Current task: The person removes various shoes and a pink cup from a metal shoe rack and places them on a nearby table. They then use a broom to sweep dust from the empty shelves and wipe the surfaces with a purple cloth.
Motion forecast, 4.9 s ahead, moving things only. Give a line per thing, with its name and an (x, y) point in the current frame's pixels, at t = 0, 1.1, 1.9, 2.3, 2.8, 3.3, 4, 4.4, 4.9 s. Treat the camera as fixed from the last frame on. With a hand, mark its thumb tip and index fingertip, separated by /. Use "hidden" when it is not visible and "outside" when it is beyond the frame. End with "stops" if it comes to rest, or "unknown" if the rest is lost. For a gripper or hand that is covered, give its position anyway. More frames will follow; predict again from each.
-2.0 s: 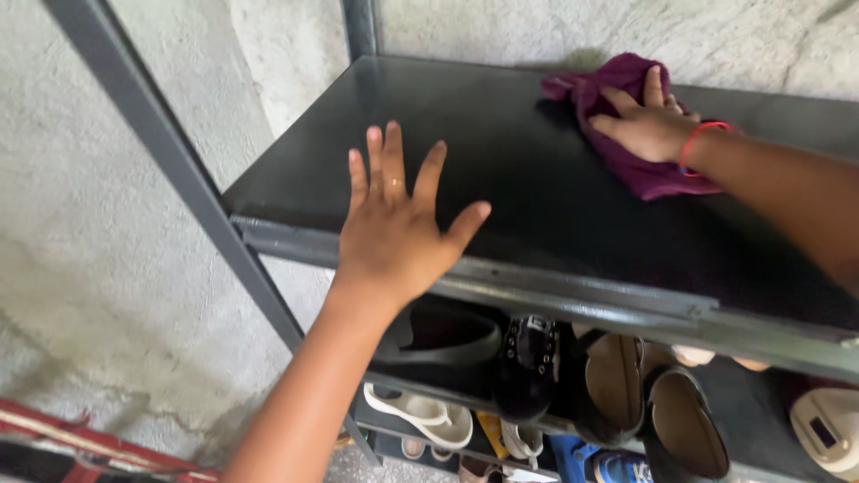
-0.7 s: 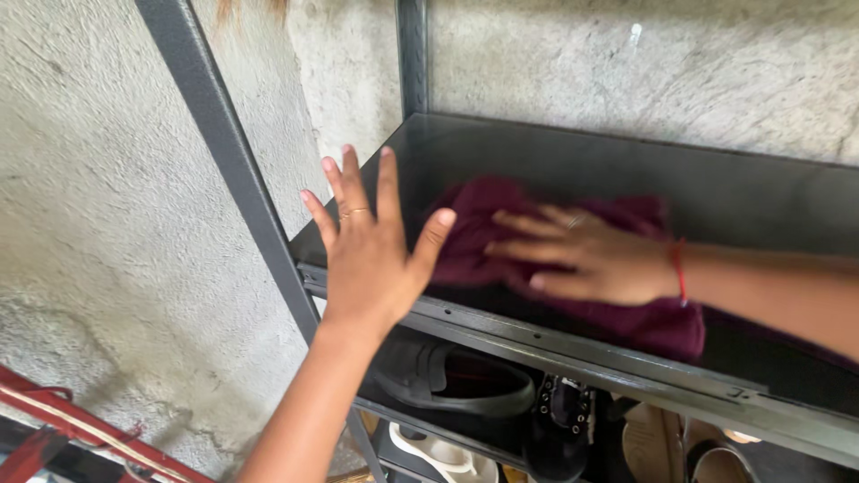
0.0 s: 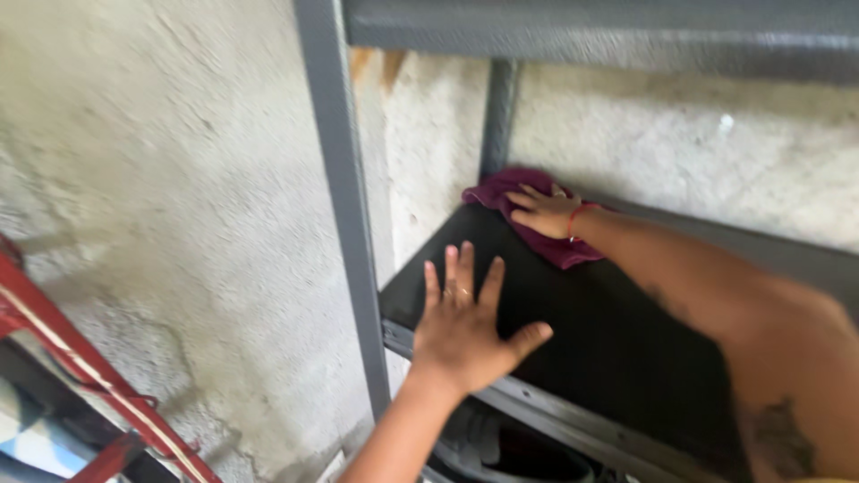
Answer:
purple cloth: (534, 215) (507, 282) outside outside outside outside outside outside outside
left hand: (549, 330)/(490, 257) (526, 273)/(482, 207) (511, 266)/(479, 228) (514, 259)/(479, 219) (773, 341)/(756, 292) outside outside outside outside
right hand: (514, 220)/(510, 197) (480, 327)/(452, 301) outside (824, 478)/outside (792, 476)/(820, 451) outside outside outside outside

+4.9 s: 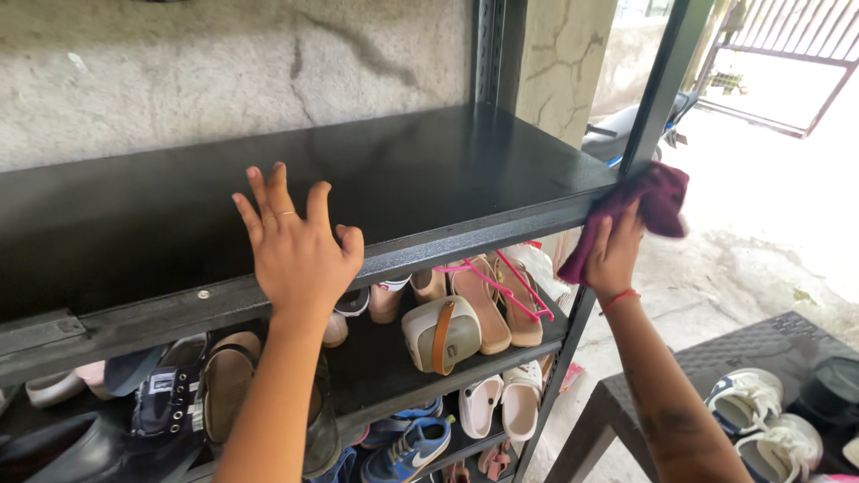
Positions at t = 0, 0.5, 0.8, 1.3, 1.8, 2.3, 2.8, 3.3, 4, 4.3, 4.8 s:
purple cloth: (634, 212) (620, 66) (633, 66) (618, 149) (623, 259) (615, 248) (577, 297) (592, 255) (608, 292) (630, 298) (503, 261)
left hand: (340, 226)/(321, 186) (343, 228)/(318, 182) (338, 225)/(315, 182) (339, 222)/(319, 185) (335, 221)/(318, 193) (330, 227)/(314, 199) (332, 226)/(317, 204) (333, 227)/(315, 205) (328, 228)/(315, 204) (330, 226)/(316, 201) (344, 230)/(333, 183)
right hand: (609, 213)/(638, 188) (650, 5)/outside outside (624, 124)/(658, 86) (596, 262)/(608, 246) (580, 245)/(596, 225) (587, 276)/(590, 257) (565, 240)/(599, 217) (640, 282)/(638, 256) (647, 284)/(653, 257) (450, 271)/(478, 238)

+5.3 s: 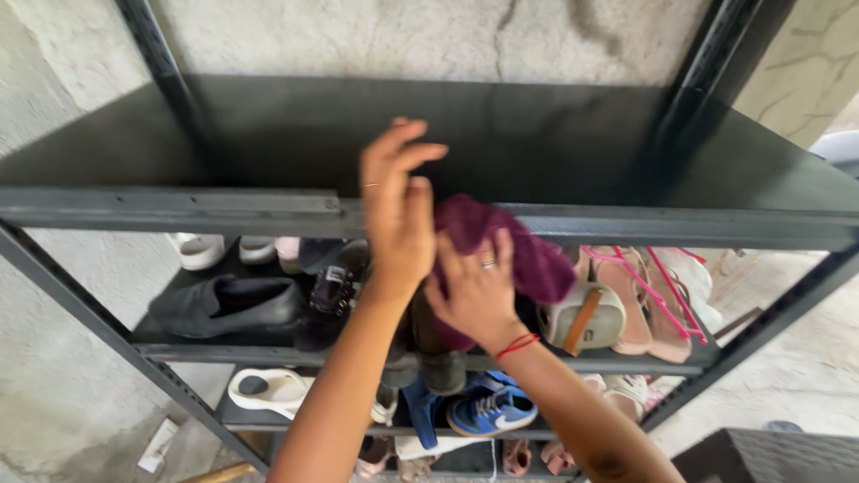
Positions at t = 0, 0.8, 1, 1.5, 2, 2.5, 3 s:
purple cloth: (499, 255) (370, 243) (314, 247) (174, 238) (208, 229) (257, 231) (435, 239)
left hand: (421, 177)/(435, 151) (164, 184)/(181, 148) (108, 193)/(122, 152) outside (86, 220)/(87, 190) (132, 182)/(126, 171) (145, 199)/(126, 172)
right hand: (435, 277)/(444, 236) (337, 262)/(313, 236) (286, 263)/(257, 236) (133, 247)/(97, 224) (175, 254)/(128, 213) (241, 227)/(199, 175) (449, 226)/(439, 182)

